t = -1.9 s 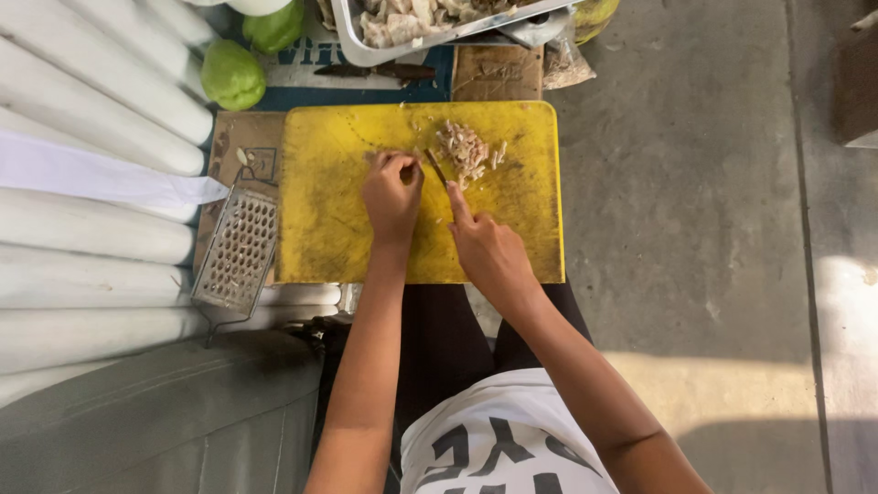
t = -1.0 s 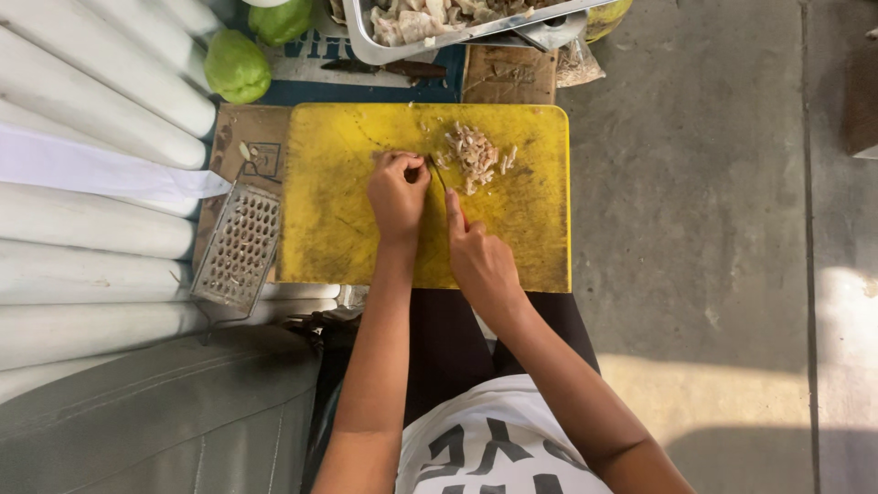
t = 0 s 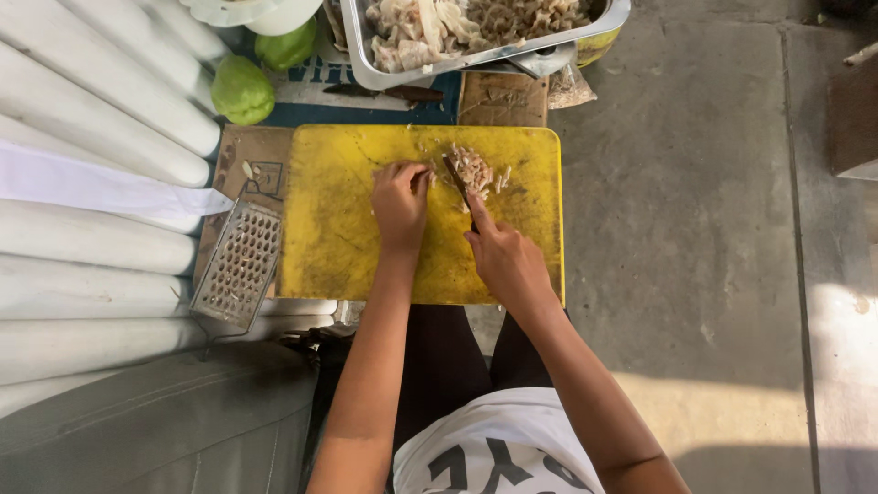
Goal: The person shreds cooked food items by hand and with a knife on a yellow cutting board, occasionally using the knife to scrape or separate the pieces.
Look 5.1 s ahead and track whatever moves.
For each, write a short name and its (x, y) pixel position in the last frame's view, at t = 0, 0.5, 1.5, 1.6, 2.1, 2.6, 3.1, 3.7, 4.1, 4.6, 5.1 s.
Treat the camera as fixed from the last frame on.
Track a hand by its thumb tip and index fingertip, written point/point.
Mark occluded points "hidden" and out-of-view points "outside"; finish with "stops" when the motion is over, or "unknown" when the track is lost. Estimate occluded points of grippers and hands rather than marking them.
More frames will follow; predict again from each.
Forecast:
small knife with red handle: (458, 181) (442, 176) (439, 172) (442, 178) (439, 173) (441, 176) (450, 196) (440, 177) (446, 204) (438, 183) (437, 183)
right hand: (467, 237)/(474, 193) (453, 226)/(458, 185) (458, 228)/(458, 186) (459, 229)/(457, 187) (461, 231)/(455, 184) (457, 228)/(459, 180) (470, 255)/(468, 214) (459, 232)/(456, 186) (476, 264)/(460, 215) (456, 234)/(453, 192) (474, 243)/(454, 195)

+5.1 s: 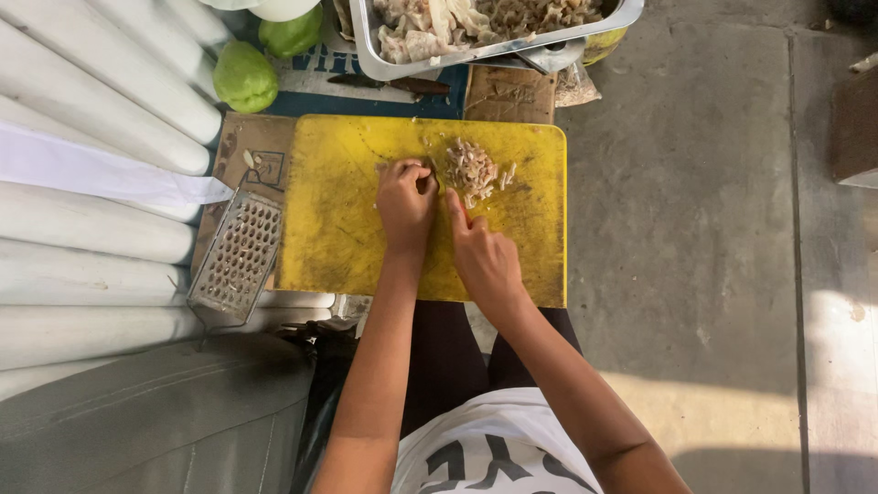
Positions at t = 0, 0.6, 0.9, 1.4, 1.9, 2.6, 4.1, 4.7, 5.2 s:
small knife with red handle: (442, 181) (451, 200) (448, 187) (442, 176) (456, 201) (440, 174) (440, 181) (443, 188) (447, 192)
right hand: (477, 242)/(458, 193) (480, 263)/(464, 213) (460, 239)/(462, 195) (458, 234)/(459, 188) (472, 253)/(473, 210) (455, 229)/(455, 185) (450, 235)/(454, 190) (472, 250)/(461, 200) (457, 247)/(463, 201)

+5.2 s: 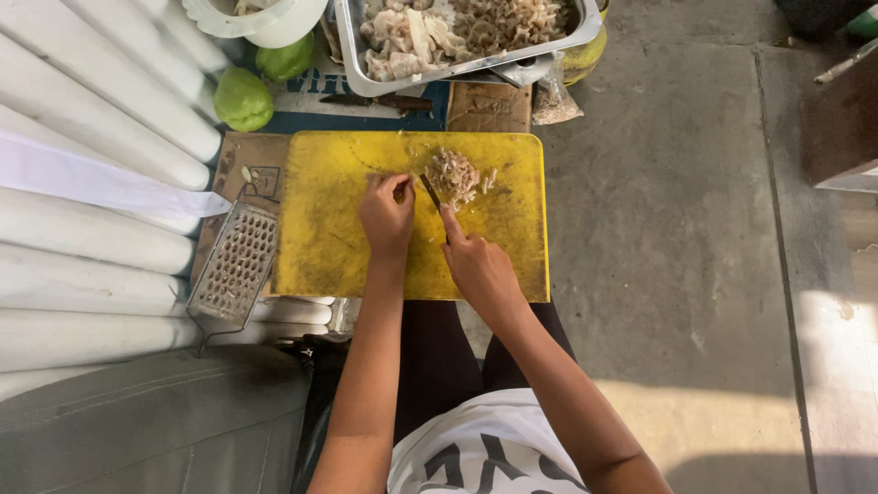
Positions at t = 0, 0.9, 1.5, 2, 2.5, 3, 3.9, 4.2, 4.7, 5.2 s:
right hand: (444, 247)/(448, 203) (452, 241)/(437, 195) (452, 258)/(453, 219) (440, 237)/(440, 197) (456, 243)/(443, 200) (444, 247)/(450, 206) (463, 267)/(445, 221) (447, 249)/(453, 208) (444, 236)/(442, 194) (452, 255)/(452, 210)

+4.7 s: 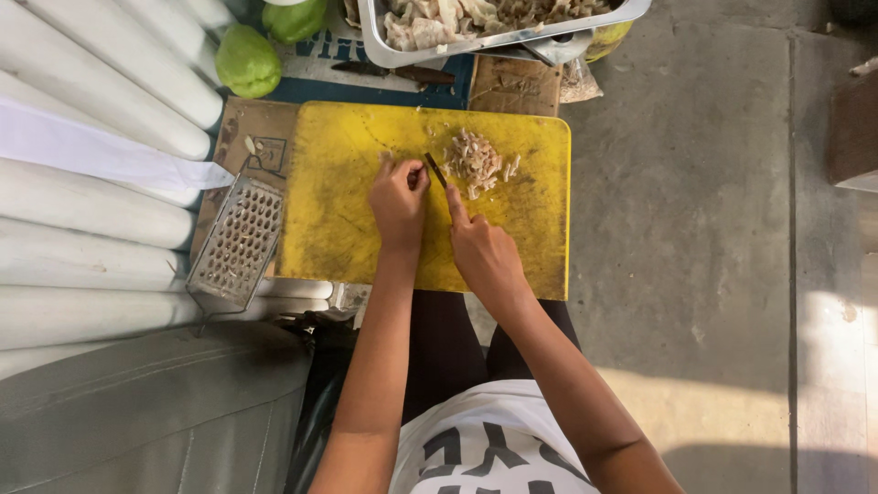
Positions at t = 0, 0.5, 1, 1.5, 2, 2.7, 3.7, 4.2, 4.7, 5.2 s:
small knife with red handle: (439, 174) (450, 196) (437, 177) (442, 190) (440, 179) (444, 196) (462, 193) (445, 182) (451, 179) (457, 178)
small piece of cooked meat: (424, 166) (427, 170) (422, 166) (426, 171) (424, 167) (423, 172) (393, 165) (408, 158) (422, 167) (419, 162)
left hand: (423, 172)/(418, 167) (423, 171)/(418, 167) (424, 174)/(417, 166) (423, 172)/(418, 167) (422, 171)/(417, 168) (420, 172)/(417, 169) (388, 163)/(372, 149) (406, 156)/(395, 156) (397, 172)/(412, 170) (423, 172)/(424, 156)
right hand: (456, 229)/(457, 185) (464, 250)/(467, 203) (449, 231)/(454, 187) (476, 258)/(460, 207) (449, 236)/(456, 191) (476, 265)/(464, 212) (473, 249)/(477, 201) (458, 240)/(462, 191) (462, 237)/(468, 189) (467, 237)/(473, 191)

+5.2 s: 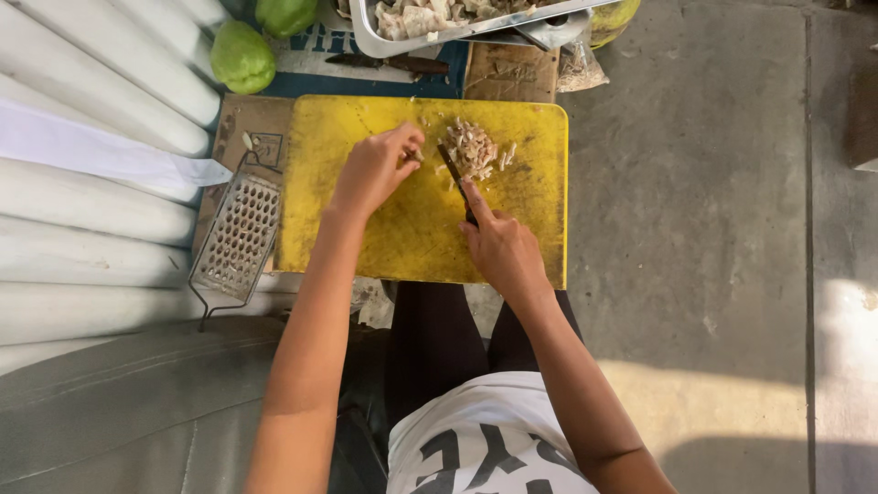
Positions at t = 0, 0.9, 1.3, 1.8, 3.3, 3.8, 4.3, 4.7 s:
small knife with red handle: (451, 167) (427, 162) (426, 168) (426, 166) (424, 179) (430, 175) (422, 171) (423, 179)
left hand: (418, 162)/(419, 146) (407, 158)/(402, 150) (406, 161)/(405, 157) stops
right hand: (462, 227)/(468, 180) (443, 221)/(443, 176) (442, 224)/(440, 179) (442, 224)/(440, 179) (455, 241)/(437, 190) (445, 236)/(448, 191) (460, 232)/(439, 183) (453, 237)/(436, 188)

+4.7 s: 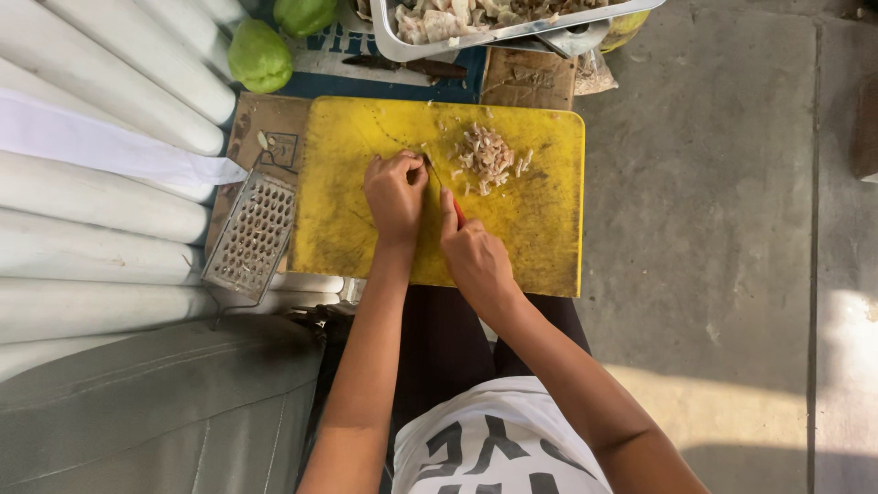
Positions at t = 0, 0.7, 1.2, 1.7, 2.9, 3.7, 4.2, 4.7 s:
right hand: (466, 237)/(451, 187) (459, 236)/(462, 190) (474, 232)/(452, 180) (471, 220)/(448, 171) (466, 230)/(455, 183) (456, 227)/(452, 181) stops

